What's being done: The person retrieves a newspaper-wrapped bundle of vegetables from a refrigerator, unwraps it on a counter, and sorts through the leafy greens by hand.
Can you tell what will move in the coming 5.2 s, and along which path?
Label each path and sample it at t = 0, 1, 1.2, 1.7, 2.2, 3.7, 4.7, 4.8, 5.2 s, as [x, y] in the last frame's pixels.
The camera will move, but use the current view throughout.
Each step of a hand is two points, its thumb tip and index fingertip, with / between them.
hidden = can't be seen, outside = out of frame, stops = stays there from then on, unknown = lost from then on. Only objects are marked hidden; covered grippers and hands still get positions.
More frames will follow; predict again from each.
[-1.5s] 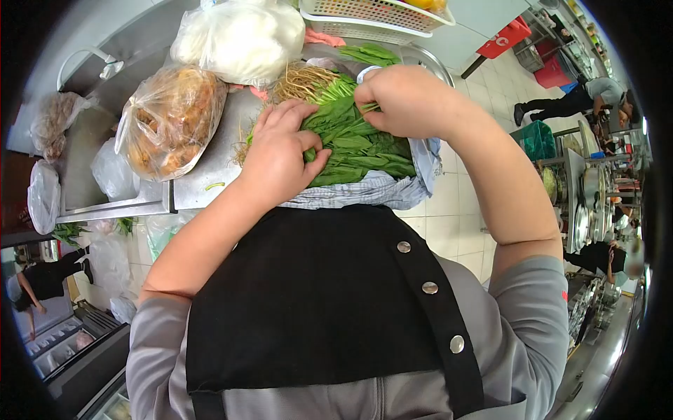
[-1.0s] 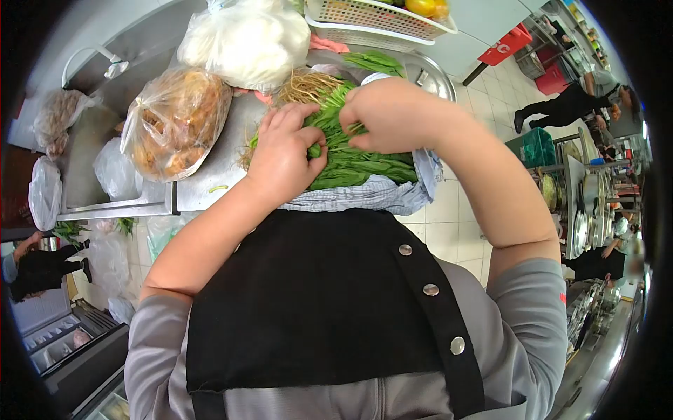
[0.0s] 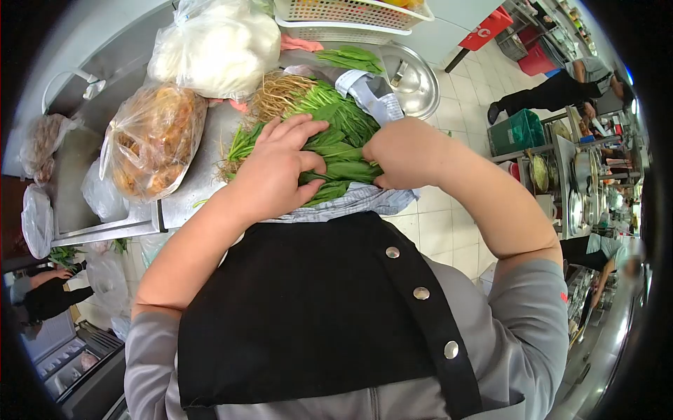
small bunch of green leaves: [366, 161] [369, 134] [343, 142] [327, 152] [332, 43] [341, 56] [353, 54] stops
left hand: [310, 182]/[318, 167] [318, 159]/[317, 146] [317, 157]/[317, 146] [315, 163]/[316, 152] [317, 168]/[318, 161] [316, 170]/[317, 162] [313, 190]/[316, 173] [310, 193]/[315, 178] [306, 195]/[314, 181]
right hand: [386, 179]/[384, 164] [377, 148]/[376, 133] [357, 151]/[357, 136] [344, 158]/[345, 152] [346, 48]/[350, 44] [357, 73]/[354, 67] [344, 116]/[345, 115] [334, 116]/[335, 113] [317, 124]/[322, 117]

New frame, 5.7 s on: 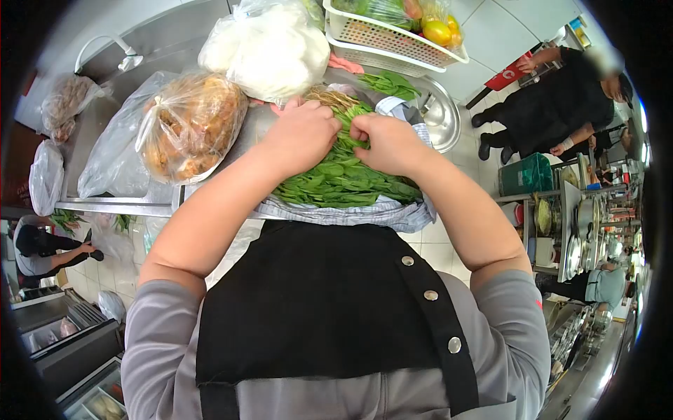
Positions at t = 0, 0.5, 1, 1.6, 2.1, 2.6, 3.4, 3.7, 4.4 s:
bunch of leafy green stems: hidden hidden hidden hidden hidden hidden [364, 113] [366, 119] [346, 124]
left hand: [330, 135]/[331, 131] [338, 123]/[336, 120] [345, 131]/[335, 135] [342, 126]/[339, 134] [353, 129]/[350, 126] [351, 122]/[351, 125] [356, 121]/[353, 125] [360, 127]/[356, 129] [353, 131]/[347, 131]
right hand: [360, 152]/[361, 138] [371, 144]/[375, 135] [374, 151]/[373, 144] [377, 152]/[379, 147] [378, 131]/[378, 131] [389, 138]/[393, 133] [380, 109]/[382, 110] [383, 115]/[386, 116] [404, 115]/[397, 113]

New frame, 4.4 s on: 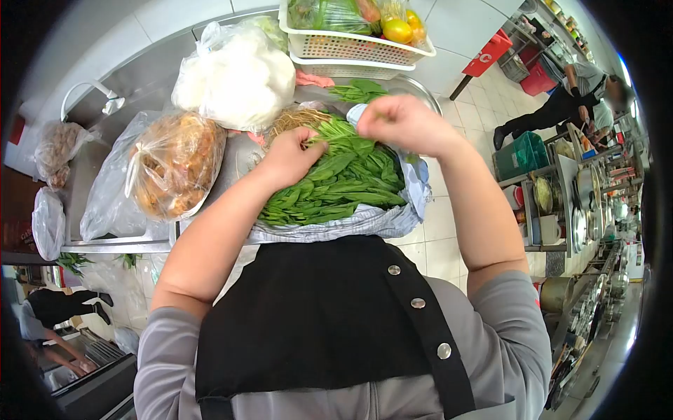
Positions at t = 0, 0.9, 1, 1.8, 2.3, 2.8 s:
bunch of leafy green stems: [319, 141] [330, 135] stops
left hand: [326, 147]/[321, 148] [327, 146]/[329, 140] [326, 144]/[330, 137] [328, 141]/[332, 148] stops
right hand: [369, 124]/[363, 122] [350, 145]/[353, 143] [349, 143]/[350, 144] [351, 145]/[357, 143] [350, 142]/[346, 140] [344, 157]/[344, 151]

